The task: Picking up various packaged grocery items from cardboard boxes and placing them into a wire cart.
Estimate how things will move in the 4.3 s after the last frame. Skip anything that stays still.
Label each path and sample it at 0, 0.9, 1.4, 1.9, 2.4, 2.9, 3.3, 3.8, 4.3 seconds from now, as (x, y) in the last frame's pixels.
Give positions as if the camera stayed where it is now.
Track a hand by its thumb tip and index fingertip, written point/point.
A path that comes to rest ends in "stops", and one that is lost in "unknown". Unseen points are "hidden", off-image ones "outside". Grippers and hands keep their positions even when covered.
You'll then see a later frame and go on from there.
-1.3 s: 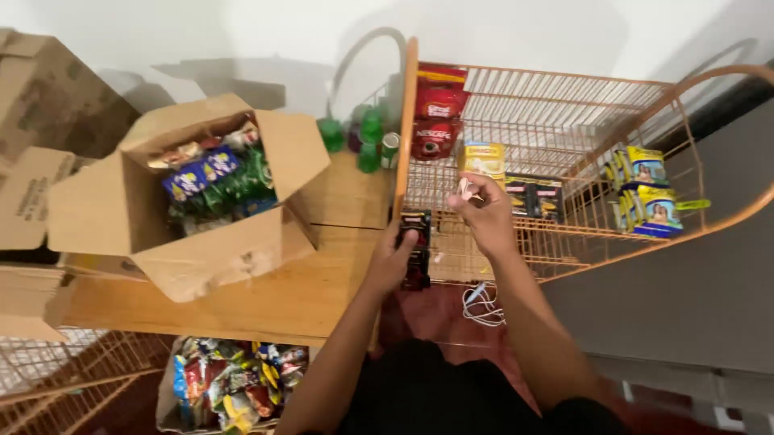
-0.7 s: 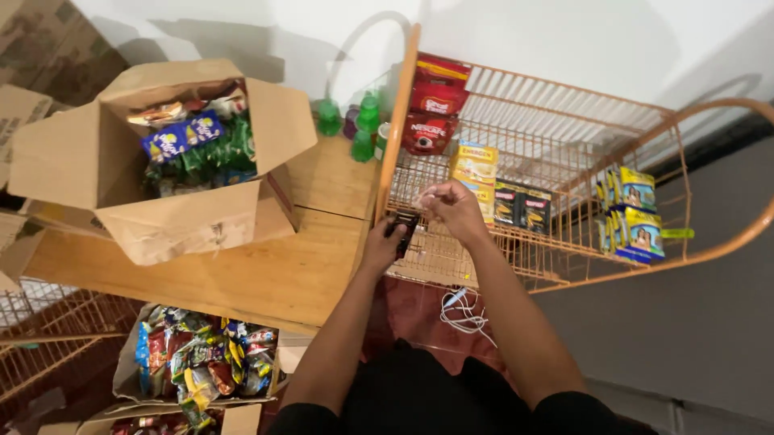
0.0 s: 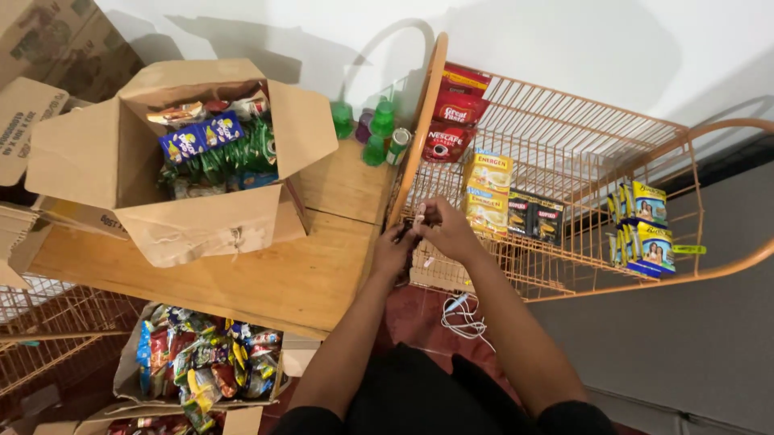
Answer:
left hand: (415, 230)/(416, 232) (417, 243)/(400, 226) (414, 238)/(398, 227) (429, 237)/(406, 228) (423, 239)/(401, 231) (418, 236)/(396, 230) (417, 234)/(397, 235) (419, 240)/(395, 231) (408, 230)/(408, 219)
right hand: (416, 227)/(424, 211) (422, 229)/(422, 209) (443, 228)/(441, 215) (419, 227)/(426, 211) (420, 227)/(425, 217) (415, 219)/(420, 213) (414, 228)/(417, 212) (416, 231)/(416, 216) (418, 229)/(419, 219)

